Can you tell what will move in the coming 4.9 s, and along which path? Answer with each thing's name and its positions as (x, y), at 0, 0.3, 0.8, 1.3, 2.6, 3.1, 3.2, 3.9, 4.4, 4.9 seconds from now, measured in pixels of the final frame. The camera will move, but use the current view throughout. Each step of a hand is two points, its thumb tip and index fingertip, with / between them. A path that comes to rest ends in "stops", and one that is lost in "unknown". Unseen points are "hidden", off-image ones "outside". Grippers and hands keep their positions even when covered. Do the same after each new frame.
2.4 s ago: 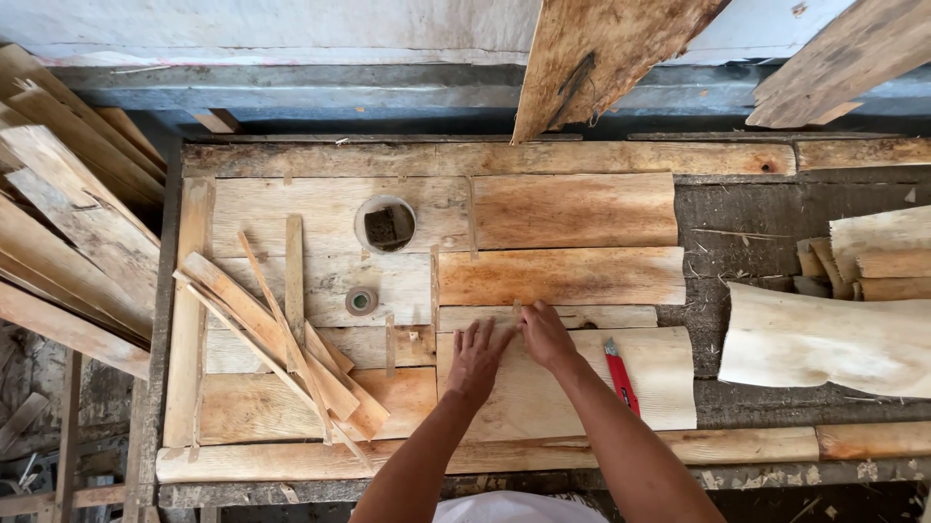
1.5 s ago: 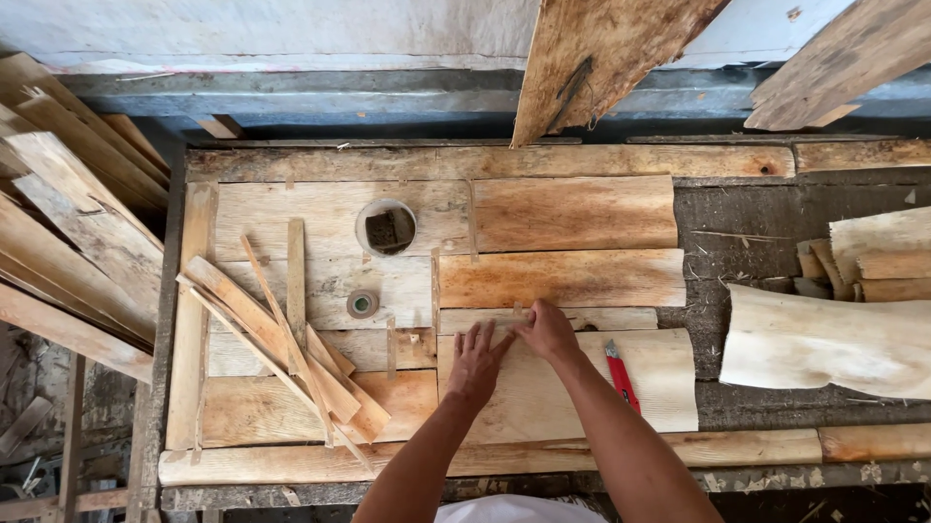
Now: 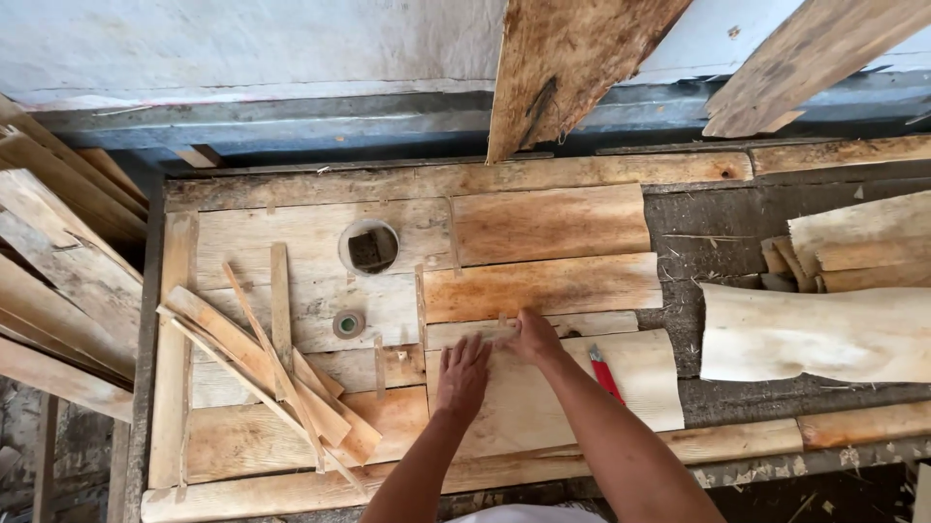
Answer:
left hand: (486, 372)/(487, 340) (486, 372)/(489, 344) (483, 372)/(488, 342) (481, 375)/(485, 342) (487, 370)/(493, 323) stops
right hand: (497, 348)/(521, 329) (497, 348)/(515, 316) (498, 348)/(520, 321) (504, 330)/(519, 330) (500, 321)/(516, 252) (500, 325)/(515, 244) (498, 325)/(517, 246) (501, 321)/(520, 246) (495, 316)/(522, 242) (495, 315)/(522, 244)

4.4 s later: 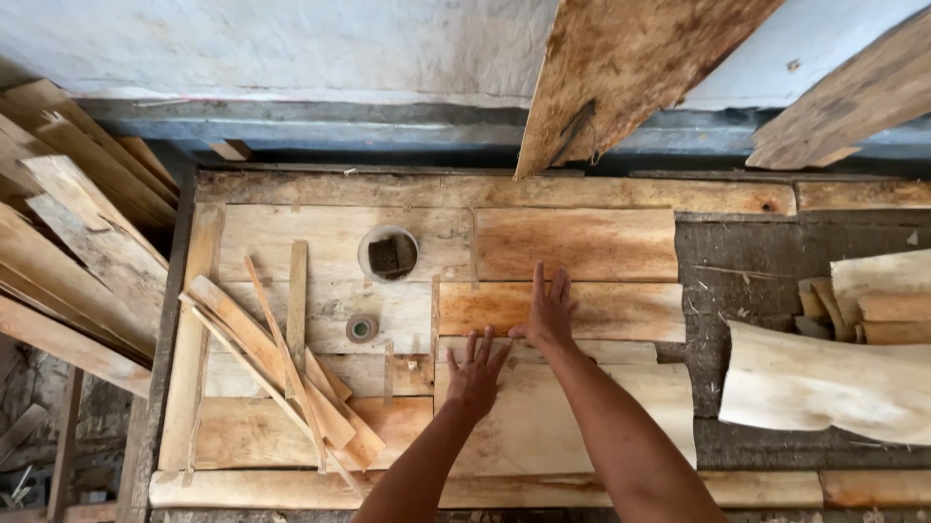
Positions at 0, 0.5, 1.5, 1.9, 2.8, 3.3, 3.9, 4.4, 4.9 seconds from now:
left hand: (496, 386)/(507, 342) (494, 384)/(507, 341) (493, 385)/(501, 344) (488, 383)/(499, 345) (498, 388)/(500, 353) (414, 390)/(403, 370) (415, 394)/(408, 373) (408, 381)/(405, 375) (423, 387)/(410, 364)
right hand: (507, 333)/(542, 262) (507, 333)/(542, 263) (511, 336)/(538, 265) (508, 339)/(536, 264) (524, 347)/(527, 318) (549, 361)/(559, 371) (522, 415)/(534, 421) (514, 410)/(527, 417) (500, 401)/(510, 407)

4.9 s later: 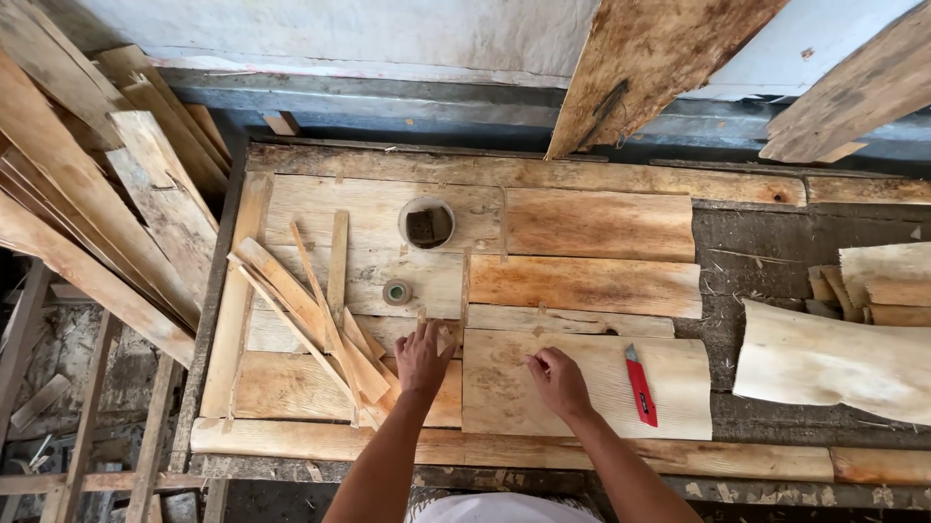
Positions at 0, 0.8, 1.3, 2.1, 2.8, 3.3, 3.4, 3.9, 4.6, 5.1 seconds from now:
short brown paper tape strip: hidden (483, 330) (462, 300) (414, 224) (416, 223) (417, 225) (418, 225) (426, 232) (466, 280) (425, 238)
left hand: (452, 345)/(440, 323) (485, 329)/(490, 336) (452, 294)/(454, 296) (405, 235)/(401, 219) (419, 238)/(404, 219) (420, 237)/(411, 225) (419, 237)/(411, 226) (422, 232)/(411, 224) (462, 286)/(460, 286) (422, 259)/(403, 244)
right hand: (526, 358)/(535, 366) (492, 332)/(492, 322) (469, 295)/(471, 298) (418, 214)/(425, 204) (428, 212)/(430, 207) (421, 214)/(428, 202) (426, 209)/(429, 203) (436, 217)/(439, 211) (464, 275)/(462, 265) (438, 235)/(442, 235)

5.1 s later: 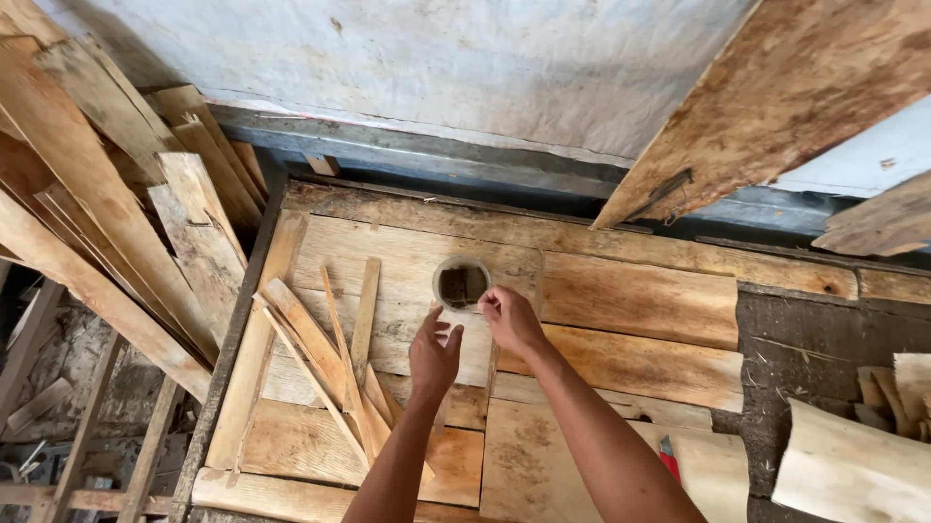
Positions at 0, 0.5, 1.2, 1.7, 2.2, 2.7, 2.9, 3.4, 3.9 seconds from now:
short brown paper tape strip: (464, 302) (445, 285) (463, 280) (539, 377) (629, 379) (693, 382) (692, 382) (679, 367) (712, 330)
left hand: (462, 329)/(442, 309) (445, 307)/(438, 288) (461, 304)/(440, 279) (513, 371)/(511, 349) (575, 395)/(577, 374) (654, 378)/(658, 347) (655, 374)/(655, 351) (655, 372)/(646, 363) (655, 375)/(662, 339)
right hand: (481, 304)/(484, 304) (455, 276)/(460, 281) (470, 278)/(474, 279) (547, 382)/(552, 382) (643, 382)/(644, 381) (706, 384)/(706, 384) (708, 384)/(706, 385) (692, 367)/(688, 368) (724, 333)/(724, 333)

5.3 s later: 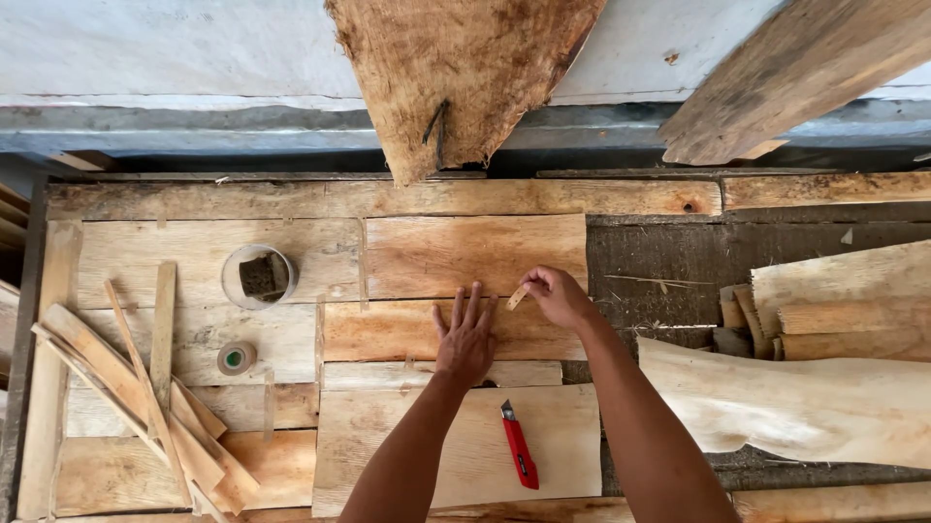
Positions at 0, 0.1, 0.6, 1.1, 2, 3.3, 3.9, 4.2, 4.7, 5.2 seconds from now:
short brown paper tape strip: (516, 296) (513, 299) (503, 293) (497, 296) (500, 294) (495, 295) (497, 293) hidden hidden hidden
right hand: (527, 287)/(523, 290) (520, 286)/(519, 289) (510, 287)/(512, 280) (498, 290)/(503, 279) (498, 290)/(502, 277) (494, 284)/(502, 286) (506, 271)/(516, 277) (495, 287)/(524, 269) (498, 277)/(532, 251) (495, 285)/(530, 250)

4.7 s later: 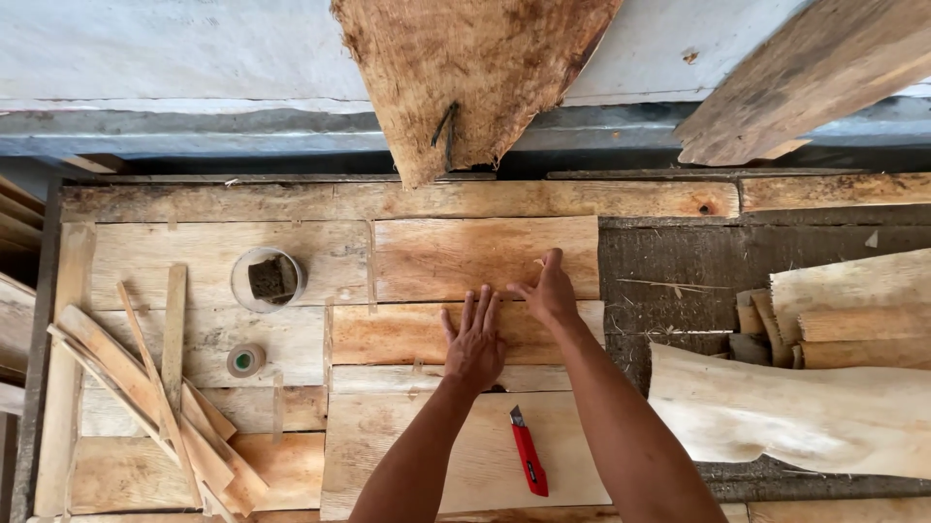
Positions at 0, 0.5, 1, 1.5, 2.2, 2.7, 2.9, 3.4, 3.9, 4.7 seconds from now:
right hand: (509, 283)/(545, 256) (507, 291)/(543, 256) (505, 298)/(540, 253) (506, 300)/(538, 254) (508, 302)/(540, 248) (504, 297)/(537, 249) (504, 300)/(535, 245) (514, 291)/(539, 245) (515, 283)/(544, 245) (513, 298)/(540, 245)

